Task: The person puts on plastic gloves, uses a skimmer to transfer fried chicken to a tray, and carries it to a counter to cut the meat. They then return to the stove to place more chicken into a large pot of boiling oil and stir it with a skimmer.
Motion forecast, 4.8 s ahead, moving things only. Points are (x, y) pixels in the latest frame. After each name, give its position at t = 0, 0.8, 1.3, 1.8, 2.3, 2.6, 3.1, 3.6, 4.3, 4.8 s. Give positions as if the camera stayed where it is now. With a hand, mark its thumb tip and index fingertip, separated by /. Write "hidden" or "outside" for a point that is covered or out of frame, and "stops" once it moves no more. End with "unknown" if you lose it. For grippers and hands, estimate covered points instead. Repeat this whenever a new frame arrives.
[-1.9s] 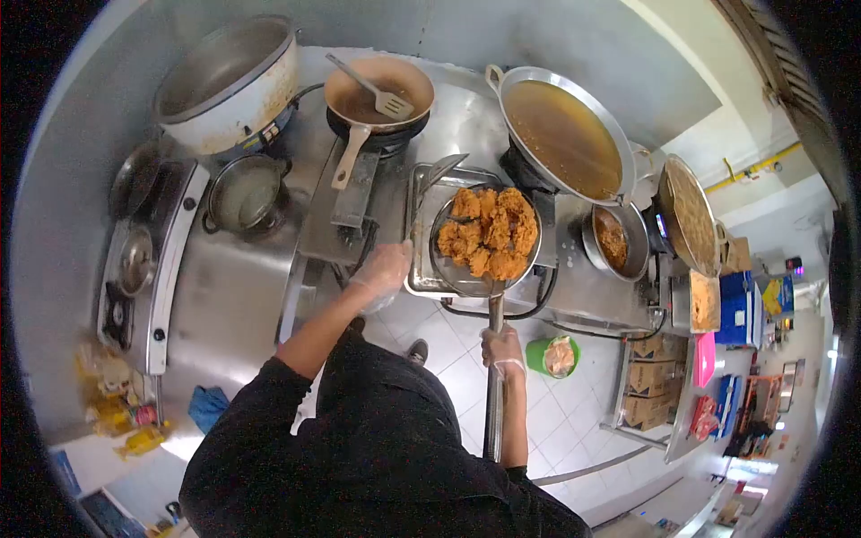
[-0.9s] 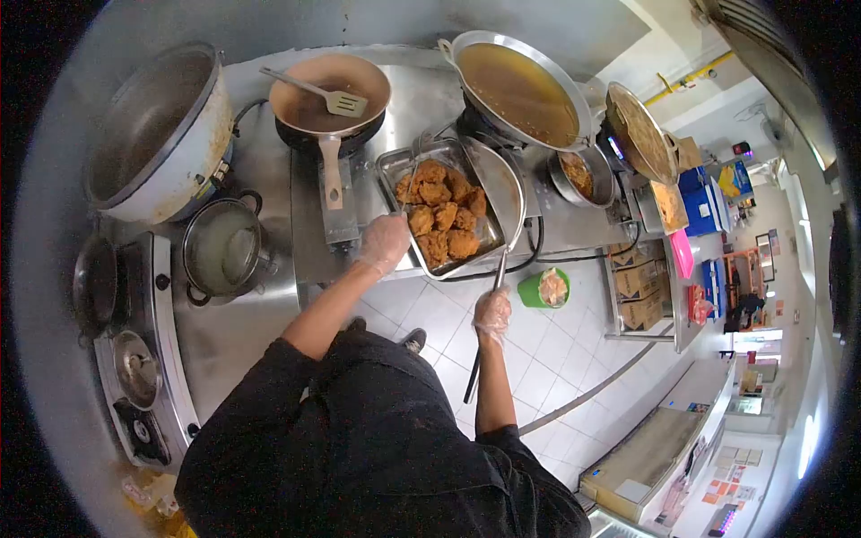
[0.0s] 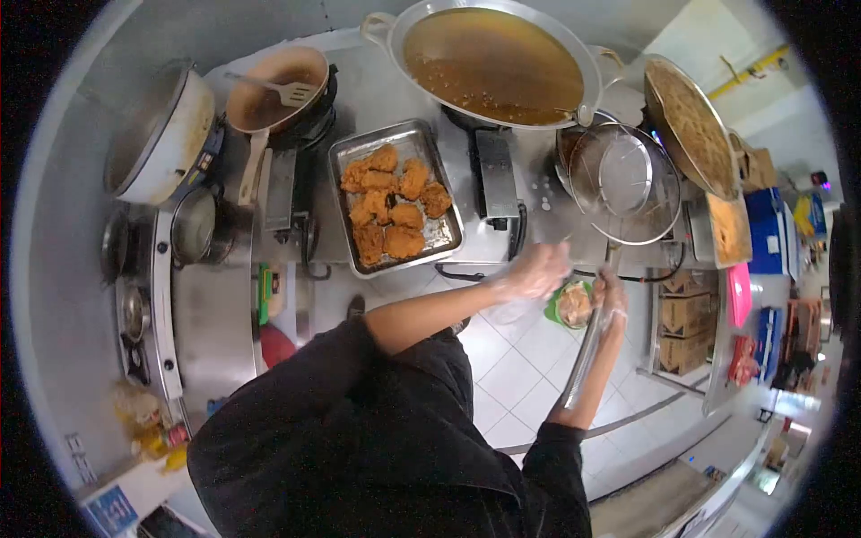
long-handled mesh skimmer: (619, 215) (613, 187) stops
metal tongs: (561, 249) (591, 224) hidden hidden hidden hidden hidden hidden hidden hidden
left hand: (569, 244)/(557, 279) (591, 215)/(580, 233) (361, 273)/(364, 274) (274, 242)/(286, 250) (332, 202)/(332, 202) (373, 200)/(374, 179) (358, 208)/(354, 184) (356, 209)/(354, 187) (334, 201)/(335, 197) (311, 224)/(312, 214)
right hand: (605, 263)/(597, 275) (619, 275)/(607, 266) (419, 227)/(422, 227) (412, 202)/(415, 198) (386, 188)/(387, 182) (413, 200)/(418, 198) (377, 199)/(384, 191) (367, 199)/(378, 191) (414, 200)/(418, 199) (388, 198)/(391, 194)

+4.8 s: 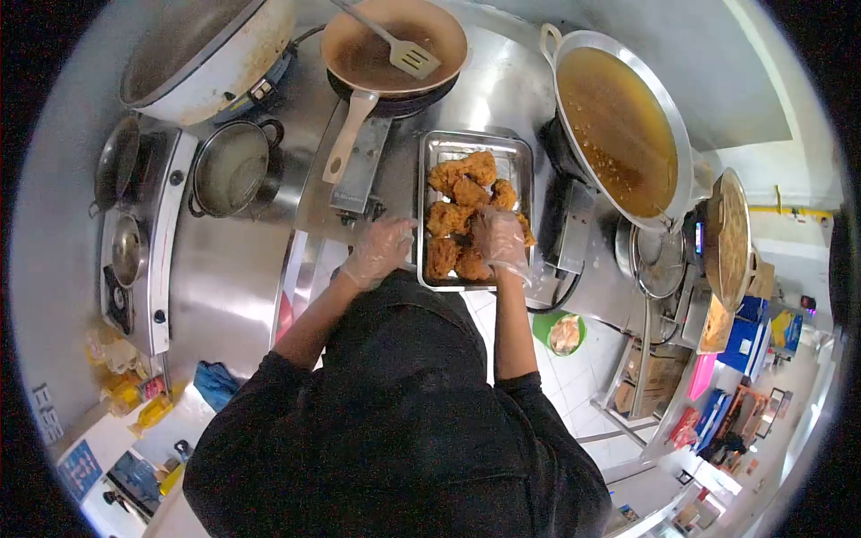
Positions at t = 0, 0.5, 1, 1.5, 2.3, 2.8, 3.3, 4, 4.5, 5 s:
black-handled kitchen scissors: hidden hidden hidden hidden (668, 442) (668, 442) (662, 435) (651, 421) (613, 408) (538, 387)
left hand: (410, 234)/(413, 223) (360, 238)/(361, 236) (391, 246)/(393, 231) (551, 353)/(560, 344) (528, 364)/(526, 356) (624, 364)/(620, 364) (582, 442)/(578, 439) (541, 455)/(539, 456) (524, 457)/(522, 455) (478, 463)/(473, 462)
right hand: (482, 222)/(486, 219) (480, 223)/(496, 223) (499, 275)/(500, 290) (417, 426)/(413, 424) (552, 433)/(550, 432) (659, 443)/(654, 445) (662, 435)/(658, 439) (647, 417)/(645, 417) (606, 401)/(605, 401) (533, 385)/(529, 385)

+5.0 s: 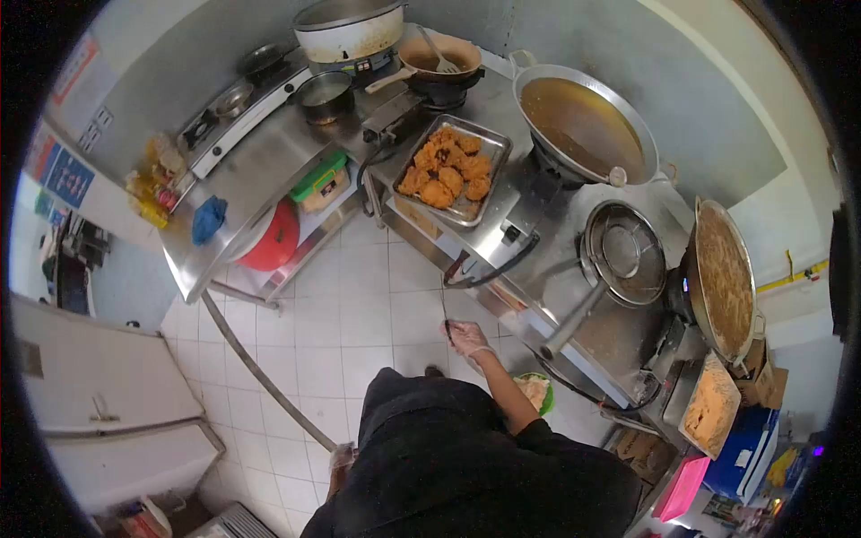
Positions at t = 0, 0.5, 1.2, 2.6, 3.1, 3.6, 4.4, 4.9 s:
black-handled kitchen scissors: (445, 316) (411, 218) (436, 161) (429, 143) (428, 149) (427, 153) (432, 155) (434, 165)
left hand: (357, 446)/(353, 444) (319, 227)/(324, 222) (438, 138)/(440, 136) (432, 149)/(435, 146) stops
right hand: (444, 326)/(442, 331) (413, 227)/(408, 240) (427, 171)/(429, 180) (415, 151)/(420, 163) (413, 159)/(421, 165) (410, 165)/(421, 171) (416, 167)/(425, 172) (421, 176)/(428, 178)

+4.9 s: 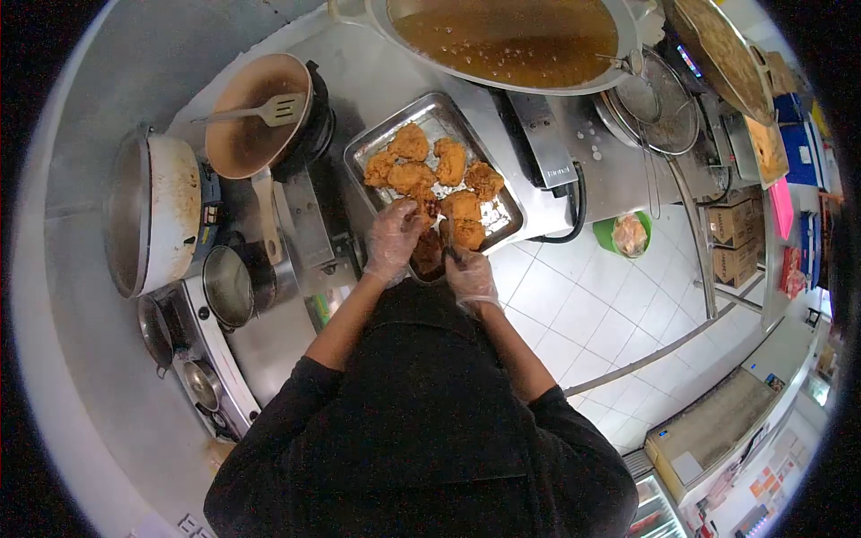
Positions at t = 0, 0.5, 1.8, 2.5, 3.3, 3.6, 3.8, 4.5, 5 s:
black-handled kitchen scissors: (451, 241) (435, 233) (432, 230) (438, 235) (426, 236) (439, 240) (435, 244) stops
left hand: (421, 219)/(414, 208) (424, 218)/(421, 209) (418, 211)/(416, 205) (416, 210)/(412, 205) (417, 200)/(416, 197) (413, 197)/(411, 195) (406, 209)/(401, 206) (415, 212)/(414, 207) (416, 212)/(415, 206)
right hand: (446, 259)/(448, 246) (431, 255)/(432, 245) (431, 250)/(435, 237) (439, 258)/(441, 241) (421, 250)/(423, 243) (431, 255)/(433, 244) (431, 262)/(433, 249) (424, 264)/(426, 258) (430, 264)/(431, 257)

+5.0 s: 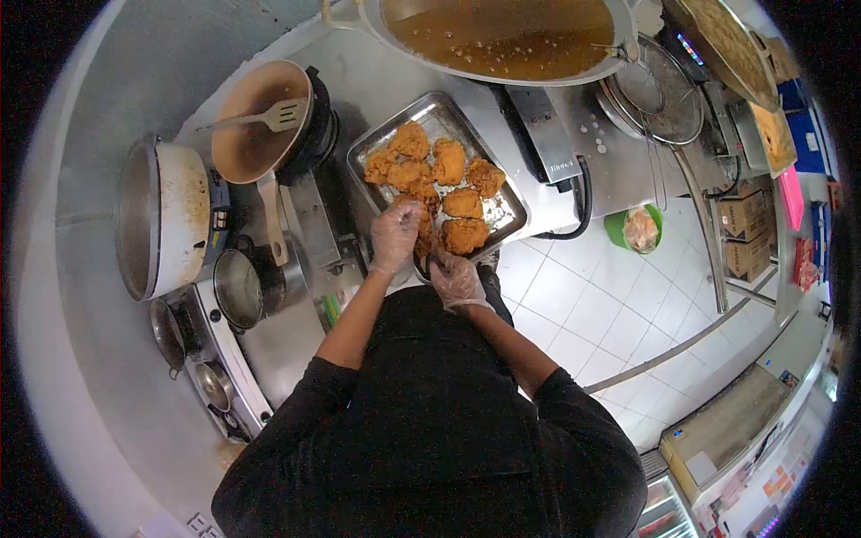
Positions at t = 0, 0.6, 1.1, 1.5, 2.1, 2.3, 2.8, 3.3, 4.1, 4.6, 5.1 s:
black-handled kitchen scissors: (435, 247) (440, 255) (439, 248) (444, 254) (437, 240) (432, 239) (438, 240) (438, 233) (453, 244) (446, 239) (447, 239)
left hand: (418, 212)/(416, 205) (418, 212)/(416, 208) (419, 213)/(417, 211) (423, 211)/(420, 209) (424, 212)/(421, 211) (423, 213)/(421, 212) (422, 213)/(419, 211) (419, 205)/(419, 202) (425, 201)/(413, 204) (429, 194)/(413, 188) (419, 197)/(409, 190)
right hand: (433, 263)/(434, 256) (437, 277)/(440, 257) (440, 268)/(439, 257) (440, 264)/(439, 259) (434, 257)/(436, 245) (428, 256)/(432, 245) (432, 258)/(434, 246) (437, 253)/(440, 239) (453, 263)/(453, 252) (447, 250)/(448, 237) (444, 259)/(448, 246)

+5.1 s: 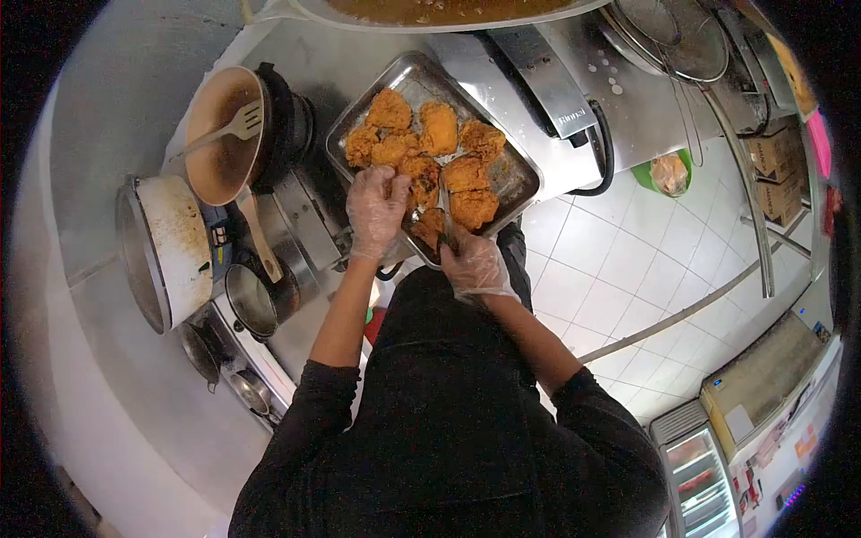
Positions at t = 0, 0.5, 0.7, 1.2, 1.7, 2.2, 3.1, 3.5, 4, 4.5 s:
black-handled kitchen scissors: (447, 222) (425, 222) (418, 221) (422, 236) (413, 233) (423, 233) (431, 220) (426, 209) (426, 220) (428, 219)
dark-spotted fried chicken piece: (418, 183) (413, 186) (411, 188) (405, 199) (408, 196) (406, 199) (409, 195) stops
left hand: (404, 181)/(392, 176) (407, 186)/(405, 182) (406, 188)/(404, 186) (400, 198)/(399, 195) (403, 194)/(402, 190) (399, 196)/(400, 192) (403, 193)/(402, 186) stops
right hand: (445, 246)/(449, 229) (417, 246)/(423, 245) (406, 241)/(419, 240) (415, 246)/(425, 241) (395, 250)/(414, 249) (408, 249)/(419, 242) (416, 242)/(433, 229) (418, 230)/(433, 216) (419, 246)/(434, 228) (422, 244)/(434, 233)

